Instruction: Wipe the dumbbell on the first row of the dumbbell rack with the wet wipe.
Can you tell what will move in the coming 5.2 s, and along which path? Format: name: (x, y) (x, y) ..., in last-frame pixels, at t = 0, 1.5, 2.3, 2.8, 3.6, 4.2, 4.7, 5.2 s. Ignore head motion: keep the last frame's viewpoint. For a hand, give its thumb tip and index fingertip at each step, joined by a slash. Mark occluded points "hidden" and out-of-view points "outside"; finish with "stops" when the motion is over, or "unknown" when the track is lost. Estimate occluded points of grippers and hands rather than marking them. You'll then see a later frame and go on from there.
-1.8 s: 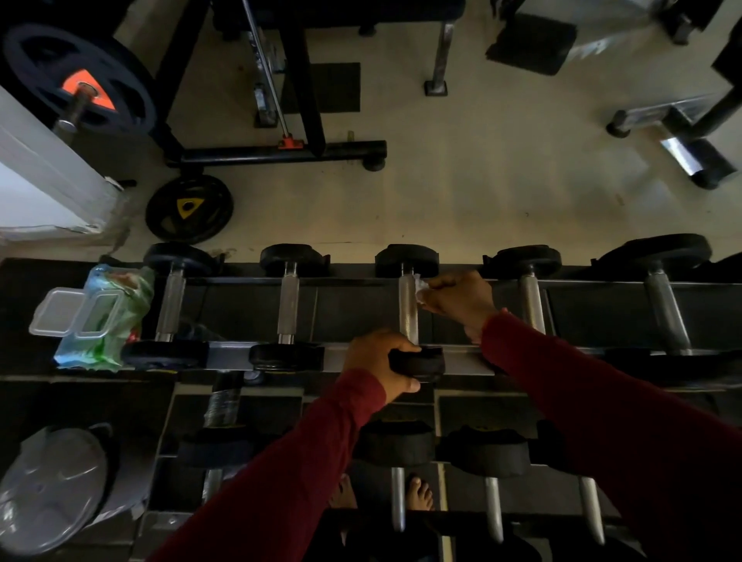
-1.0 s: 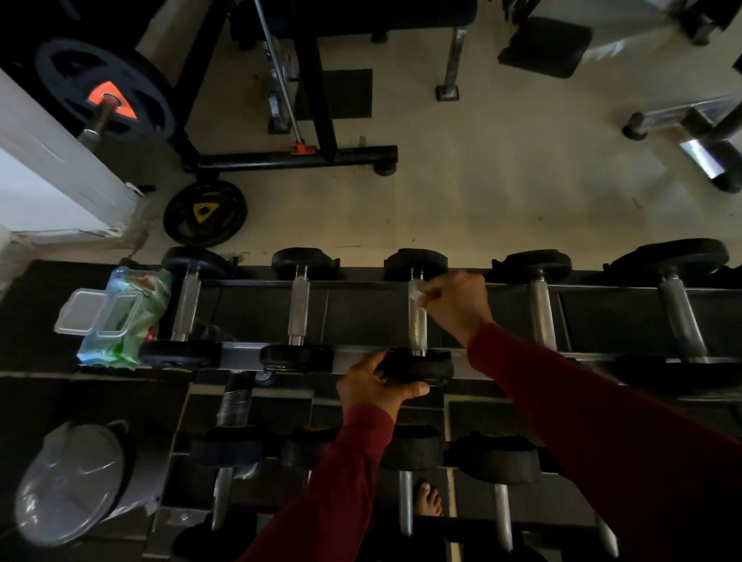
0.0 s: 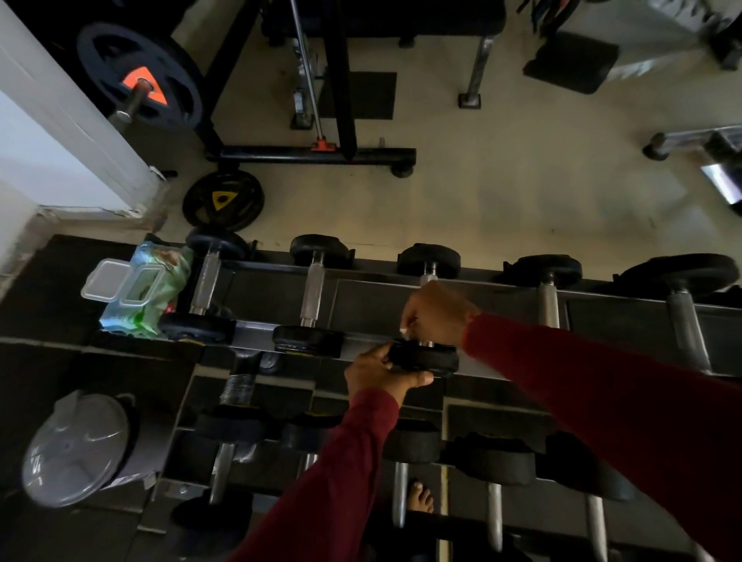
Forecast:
white wet wipe: (405, 333) hidden (543, 348) (566, 352) (564, 345) hidden hidden (561, 303)
left hand: (434, 384)/(412, 353) (578, 394)/(531, 362) (571, 393)/(525, 361) (572, 391)/(525, 360) (570, 391)/(532, 361) (572, 392)/(547, 365) stops
right hand: (408, 325)/(406, 325) (538, 345)/(544, 342) (559, 353)/(555, 342) (578, 357)/(567, 351) (558, 355)/(563, 341) (533, 338)/(538, 329) (528, 328)/(529, 328) (568, 302)/(566, 300)

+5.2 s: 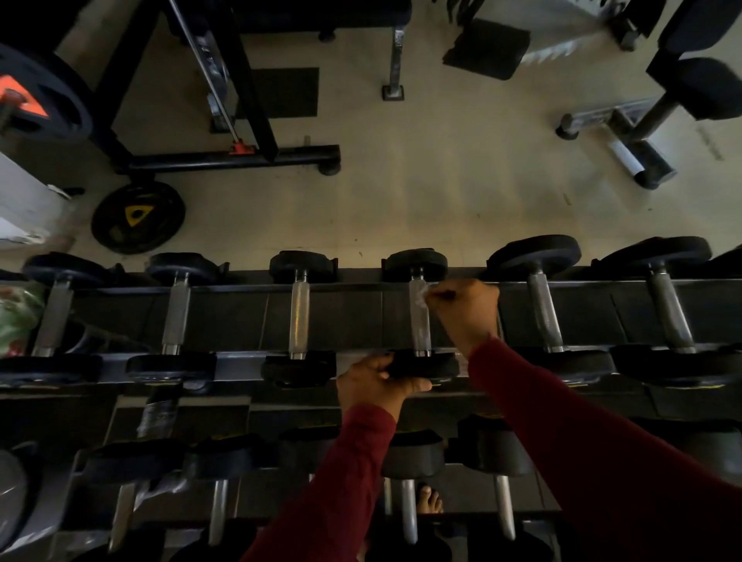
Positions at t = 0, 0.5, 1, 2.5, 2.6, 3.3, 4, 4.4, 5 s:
white wet wipe: (425, 297) (427, 282) (417, 278) (427, 302) (424, 289) (400, 302) (441, 303) (437, 292) (431, 329)
left hand: (430, 384)/(404, 363) (428, 387)/(403, 362) (430, 386)/(402, 361) (429, 385)/(403, 362) (429, 385)/(403, 362) (432, 384)/(411, 357) (438, 383)/(436, 352) (440, 388)/(440, 348) (432, 394)/(410, 351)
right hand: (432, 295)/(430, 293) (432, 278)/(439, 280) (421, 276)/(422, 282) (432, 303)/(429, 300) (430, 289)/(426, 287) (411, 298)/(399, 294) (448, 305)/(443, 295) (437, 298)/(439, 290) (432, 332)/(432, 328)

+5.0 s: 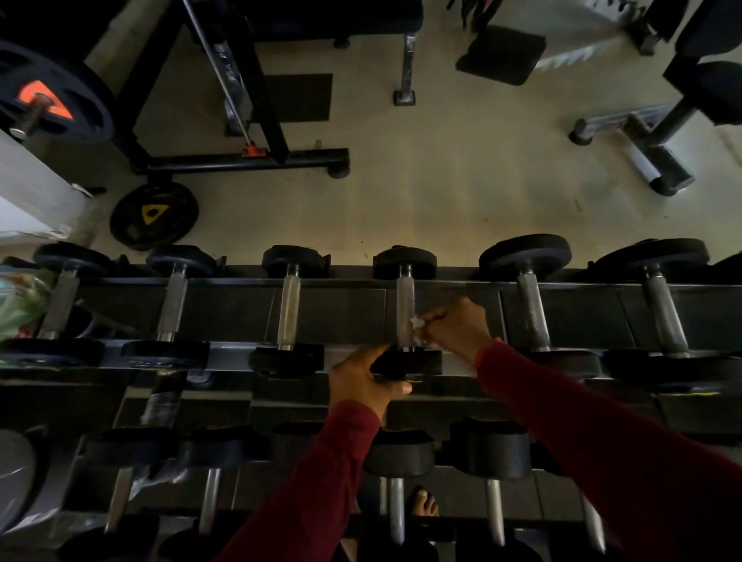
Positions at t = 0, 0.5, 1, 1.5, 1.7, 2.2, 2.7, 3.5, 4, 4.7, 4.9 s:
white wet wipe: (417, 326) (405, 287) (391, 290) (388, 342) (417, 303) (571, 326) (524, 344) (520, 341) (527, 325) (538, 302) (531, 269)
left hand: (414, 389)/(394, 346) (398, 380)/(380, 349) (400, 376)/(380, 349) (405, 381)/(382, 359) (393, 369)/(377, 345) (559, 389)/(527, 348) (569, 386)/(515, 356) (562, 387)/(515, 353) stops
right hand: (418, 329)/(419, 325) (414, 290)/(411, 289) (403, 282)/(395, 283) (394, 336)/(390, 332) (415, 298)/(413, 294) (573, 330)/(571, 318) (523, 327)/(549, 334) (522, 330)/(537, 332) (555, 340)/(556, 340) (541, 306)/(538, 299) (540, 268)/(533, 272)

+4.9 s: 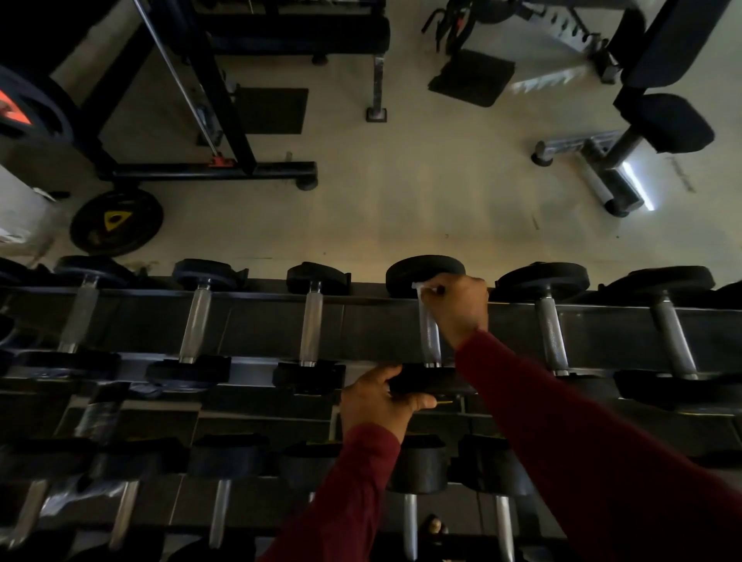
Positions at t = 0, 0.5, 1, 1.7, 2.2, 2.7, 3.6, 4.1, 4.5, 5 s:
white wet wipe: (422, 289) (439, 292) (437, 292) (404, 292) (398, 295) (440, 294) (443, 337) (418, 318) (411, 317) (423, 311)
left hand: (436, 401)/(403, 367) (436, 401)/(406, 368) (435, 401)/(406, 368) (437, 401)/(407, 371) (434, 401)/(405, 370) (435, 400)/(406, 369) (432, 403)/(405, 370) (435, 404)/(405, 370) (434, 398)/(410, 367) (452, 414)/(448, 362)
right hand: (430, 287)/(424, 291) (434, 291)/(445, 294) (435, 291)/(442, 295) (411, 296)/(411, 296) (404, 298)/(402, 290) (432, 292)/(441, 291) (441, 330)/(445, 335) (433, 318)/(423, 312) (424, 310)/(414, 304) (440, 307)/(417, 305)

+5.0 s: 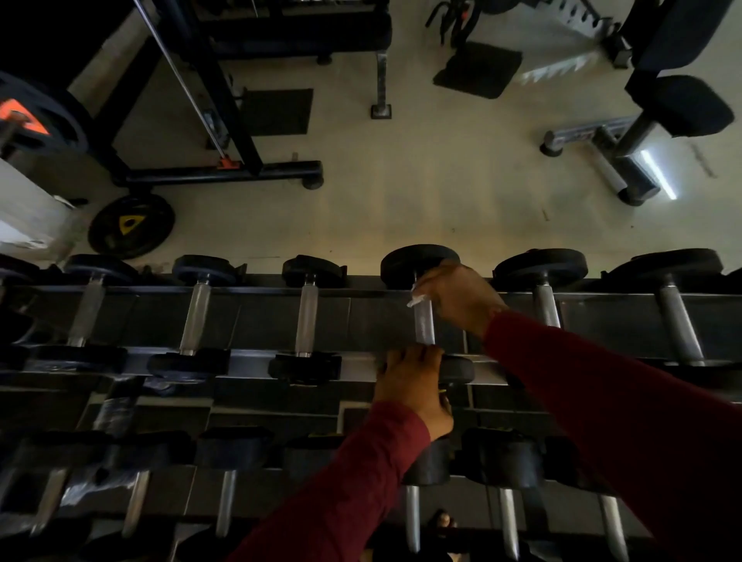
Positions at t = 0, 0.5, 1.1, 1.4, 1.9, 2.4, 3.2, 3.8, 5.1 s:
white wet wipe: (416, 300) (450, 303) (436, 316) (424, 298) (408, 329) (409, 327) (535, 301) (560, 349) hidden
left hand: (444, 403)/(441, 351) (449, 387)/(446, 358) (448, 398)/(434, 358) (433, 394)/(405, 357) (424, 394)/(387, 360) (418, 395)/(386, 360) (499, 376)/(500, 356) (589, 400)/(545, 366) (592, 400)/(545, 371)
right hand: (433, 296)/(410, 295) (456, 303)/(450, 293) (440, 320)/(439, 322) (433, 301)/(427, 302) (411, 319)/(409, 316) (417, 317)/(414, 313) (545, 321)/(536, 298) (567, 346)/(559, 345) unknown

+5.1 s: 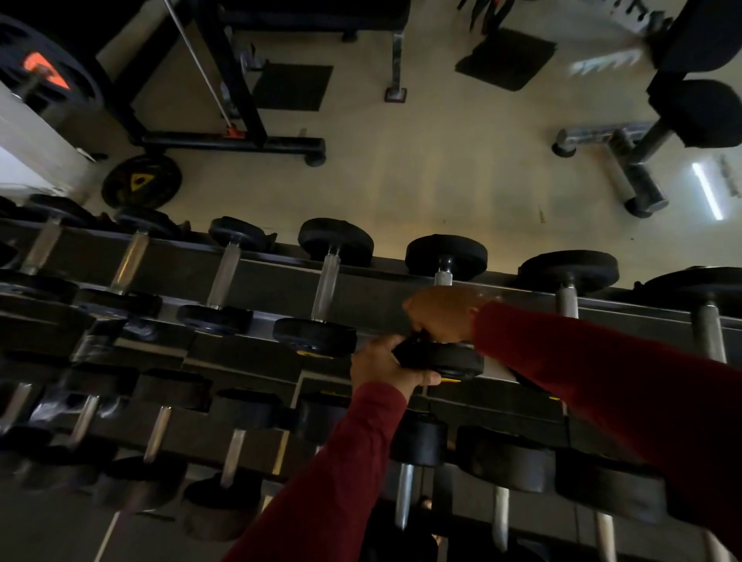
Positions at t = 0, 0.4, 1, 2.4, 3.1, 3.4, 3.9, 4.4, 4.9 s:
white wet wipe: hidden (426, 333) hidden (449, 296) (455, 276) (447, 271) (454, 273) (425, 278) (427, 269)

